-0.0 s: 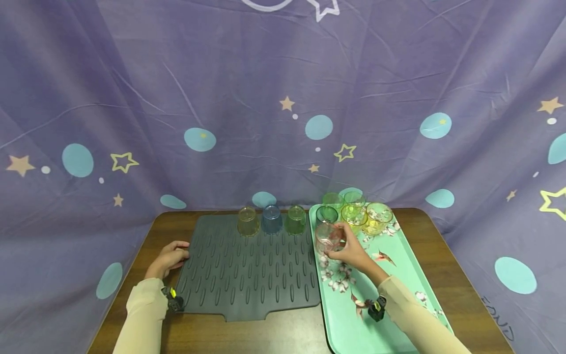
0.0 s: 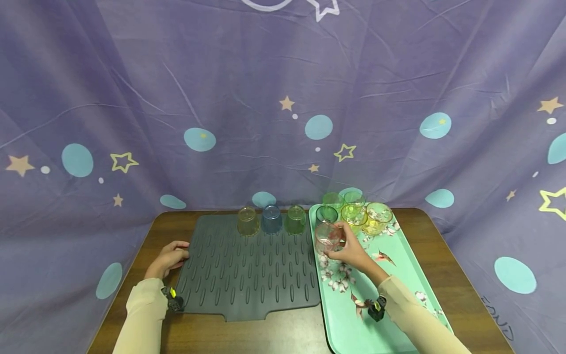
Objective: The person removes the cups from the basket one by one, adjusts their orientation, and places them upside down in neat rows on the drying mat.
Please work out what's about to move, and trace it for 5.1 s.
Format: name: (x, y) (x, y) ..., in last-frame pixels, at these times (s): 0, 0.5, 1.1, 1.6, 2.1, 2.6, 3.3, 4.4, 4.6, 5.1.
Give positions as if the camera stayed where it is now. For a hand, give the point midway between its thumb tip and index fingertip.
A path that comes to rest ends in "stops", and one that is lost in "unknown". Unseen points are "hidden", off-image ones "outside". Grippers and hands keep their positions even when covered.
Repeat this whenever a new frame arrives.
pink glass cup: (328, 238) (315, 234) (280, 230) (257, 231) (249, 233) (241, 237) (237, 244) stops
right hand: (322, 239) (311, 230) (273, 229) (249, 232) (241, 233) (234, 236) (228, 243) (229, 247) (228, 247) (228, 239)

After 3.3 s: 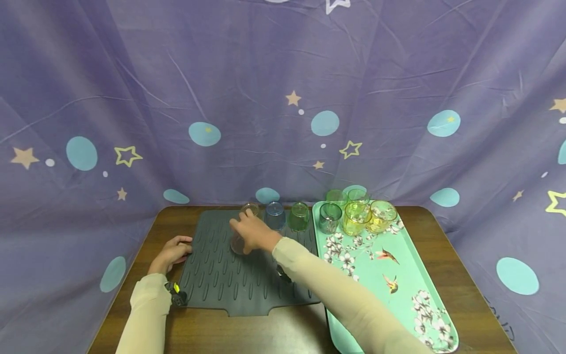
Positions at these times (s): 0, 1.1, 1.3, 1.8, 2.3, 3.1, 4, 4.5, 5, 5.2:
right hand: (232, 239) (233, 243) (231, 243) (232, 235) (286, 195) (386, 197) (383, 218) (376, 218) stops

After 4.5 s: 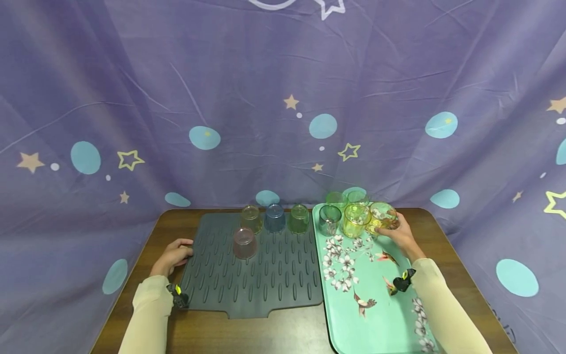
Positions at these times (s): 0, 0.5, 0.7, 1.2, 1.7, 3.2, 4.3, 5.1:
yellow glass cup: (380, 219) (381, 219) (382, 219) (386, 217) (388, 205) (313, 217) (275, 234) (269, 238)
right hand: (376, 220) (376, 220) (376, 220) (379, 220) (382, 206) (308, 216) (271, 234) (262, 237)

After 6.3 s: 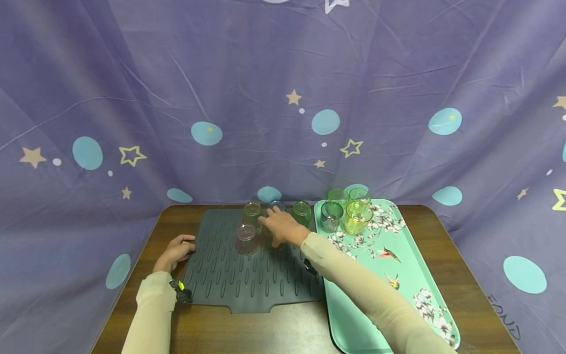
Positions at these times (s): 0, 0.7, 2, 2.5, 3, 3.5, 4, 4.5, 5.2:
yellow glass cup: (357, 217) (357, 217) (357, 217) (358, 218) (358, 218) (358, 217) (360, 217) (354, 206) (327, 214)
right hand: (259, 234) (280, 213) (360, 208) (355, 216) (352, 218) (352, 218) (354, 218) (348, 207) (319, 214)

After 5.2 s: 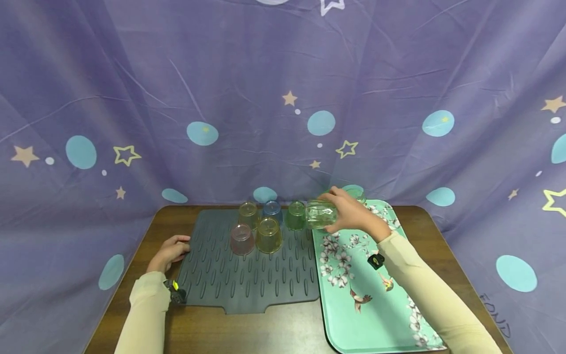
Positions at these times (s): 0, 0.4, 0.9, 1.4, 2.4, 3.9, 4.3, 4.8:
yellow glass cup: (322, 214) (309, 220) (301, 226) (298, 229) (295, 235) stops
right hand: (314, 215) (304, 219) (297, 227) (292, 231) (289, 235) (290, 221) (317, 200) (328, 206)

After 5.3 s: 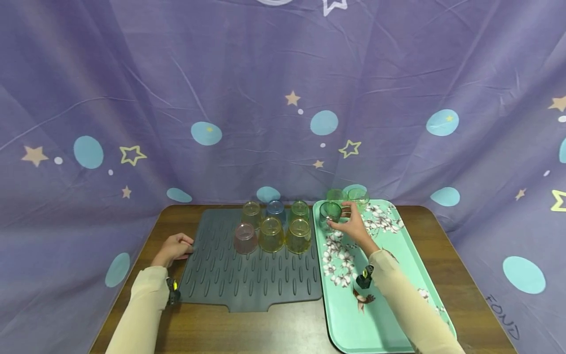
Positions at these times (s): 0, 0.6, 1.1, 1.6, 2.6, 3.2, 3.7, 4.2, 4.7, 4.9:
smoky gray glass cup: (330, 216) (330, 216) (330, 218) (337, 225) (346, 212) (332, 212) (311, 216) (287, 225) (261, 244) (255, 250)
right hand: (328, 213) (324, 215) (324, 218) (331, 224) (341, 207) (326, 205) (307, 215) (279, 224) (255, 245) (249, 252)

